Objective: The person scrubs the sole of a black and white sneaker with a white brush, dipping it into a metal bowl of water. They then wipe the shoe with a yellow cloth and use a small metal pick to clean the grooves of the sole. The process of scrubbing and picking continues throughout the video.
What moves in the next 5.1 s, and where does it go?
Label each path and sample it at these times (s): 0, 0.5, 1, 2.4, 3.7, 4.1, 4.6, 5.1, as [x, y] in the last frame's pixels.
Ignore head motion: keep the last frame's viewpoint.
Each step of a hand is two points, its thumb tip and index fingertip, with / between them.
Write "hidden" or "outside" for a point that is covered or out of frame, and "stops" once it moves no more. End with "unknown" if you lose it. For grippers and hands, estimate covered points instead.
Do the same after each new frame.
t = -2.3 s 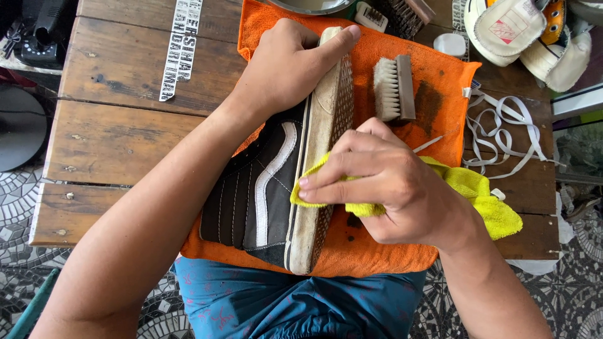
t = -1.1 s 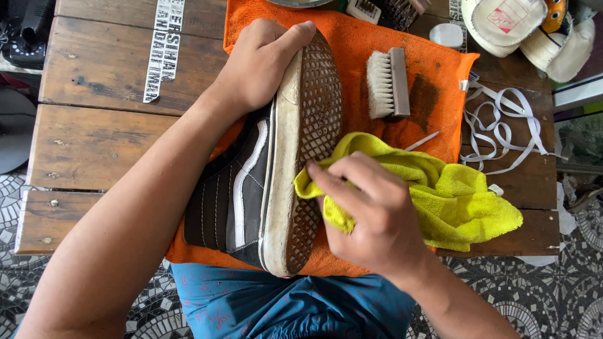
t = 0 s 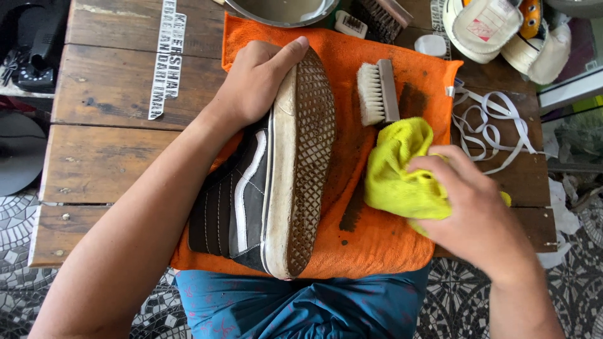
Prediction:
black and white high-top sneaker: [278, 169] [272, 174] [274, 181] [278, 153] [281, 148] stops
yellow cloth: [407, 174] [374, 30] [119, 84] stops
metal pick with white handle: [406, 149] [406, 149] hidden [428, 118] [394, 107] [395, 118] [394, 131] [417, 115]
left hand: [305, 38]/[261, 68] [293, 37]/[273, 72] [297, 36]/[297, 69] [290, 37]/[261, 68] [289, 40]/[281, 71] [289, 39]/[282, 71] [293, 41]/[282, 77] [309, 55]/[282, 71]
right hand: [406, 219]/[411, 166] [495, 76]/[491, 8] [228, 60]/outside [421, 125]/[418, 120] [396, 97]/[388, 109] [397, 118]/[398, 113] [365, 125]/[361, 120] [401, 120]/[383, 138]

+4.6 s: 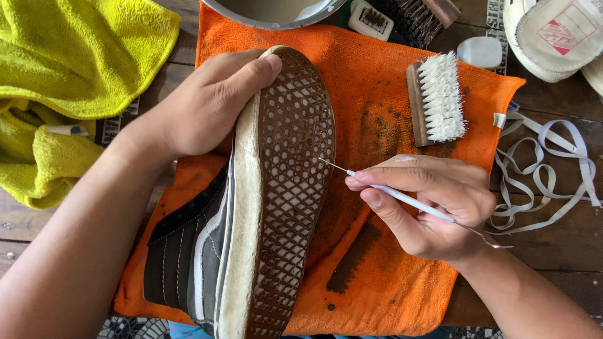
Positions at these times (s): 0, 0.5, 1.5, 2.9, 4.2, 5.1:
metal pick with white handle: [405, 199] [441, 186] [364, 188] [374, 200] [391, 190] [392, 192]
left hand: [277, 54]/[264, 99] [297, 76]/[262, 93] [280, 69]/[295, 69] [282, 71]/[298, 66] [281, 68]/[294, 66] [280, 69]/[278, 75]
right hand: [365, 185]/[361, 176] [414, 203]/[389, 202] [348, 187]/[341, 179] [360, 192]/[355, 204] [375, 181]/[382, 195] [373, 185]/[384, 193]

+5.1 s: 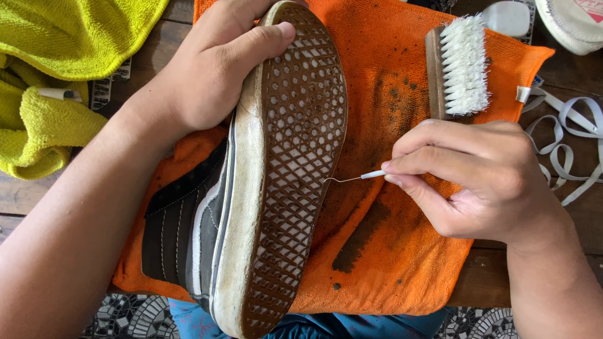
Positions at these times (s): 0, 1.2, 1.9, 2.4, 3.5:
metal pick with white handle: [407, 168] [403, 185] [405, 187] [411, 187] [419, 152]
left hand: [289, 24]/[285, 34] [284, 26]/[274, 45] [285, 26]/[265, 54] [285, 26]/[265, 59] [285, 27]/[270, 55]
right hand: [386, 160]/[398, 169] [383, 176]/[398, 192] [381, 185]/[397, 197] [386, 188]/[404, 197] [404, 141]/[415, 161]

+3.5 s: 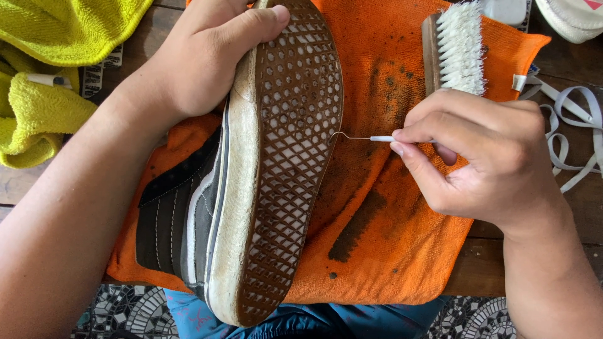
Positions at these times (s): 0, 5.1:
metal pick with white handle: [415, 139] [424, 207]
right hand: [400, 129]/[411, 148] [426, 220]/[444, 203]

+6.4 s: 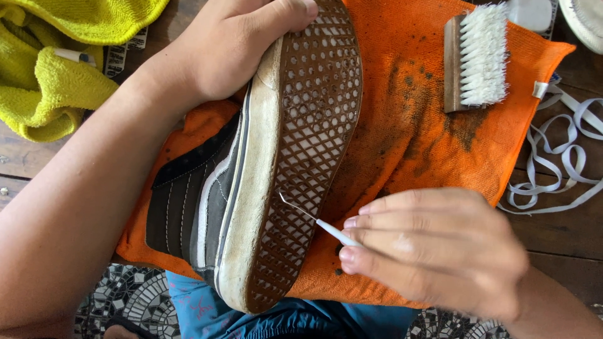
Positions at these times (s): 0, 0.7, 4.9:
metal pick with white handle: [363, 249] [381, 180] [375, 184]
right hand: [352, 263]/[350, 255] [382, 175]/[353, 152] [359, 181]/[350, 174]

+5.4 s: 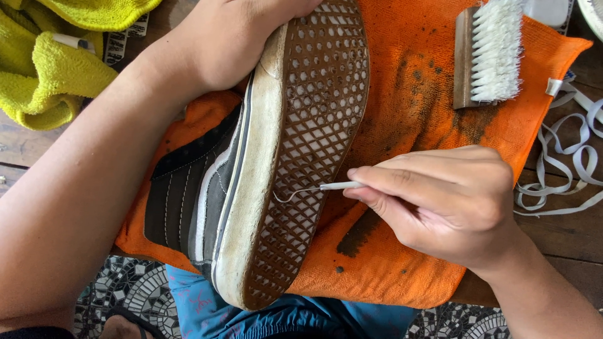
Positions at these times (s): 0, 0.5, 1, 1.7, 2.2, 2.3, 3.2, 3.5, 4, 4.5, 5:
metal pick with white handle: [377, 183] [404, 146] [395, 154] [411, 156] [443, 156] [441, 152] [444, 152] [445, 152] [450, 155] [444, 151] [431, 124]
right hand: [346, 182]/[358, 178] [382, 135]/[385, 135] [370, 151]/[380, 146] [385, 153]/[393, 153] [425, 148]/[434, 156] [420, 144]/[427, 152] [423, 144]/[436, 154] [424, 144]/[437, 154] [432, 148]/[444, 163] [436, 139]/[454, 167] [413, 110]/[422, 115]

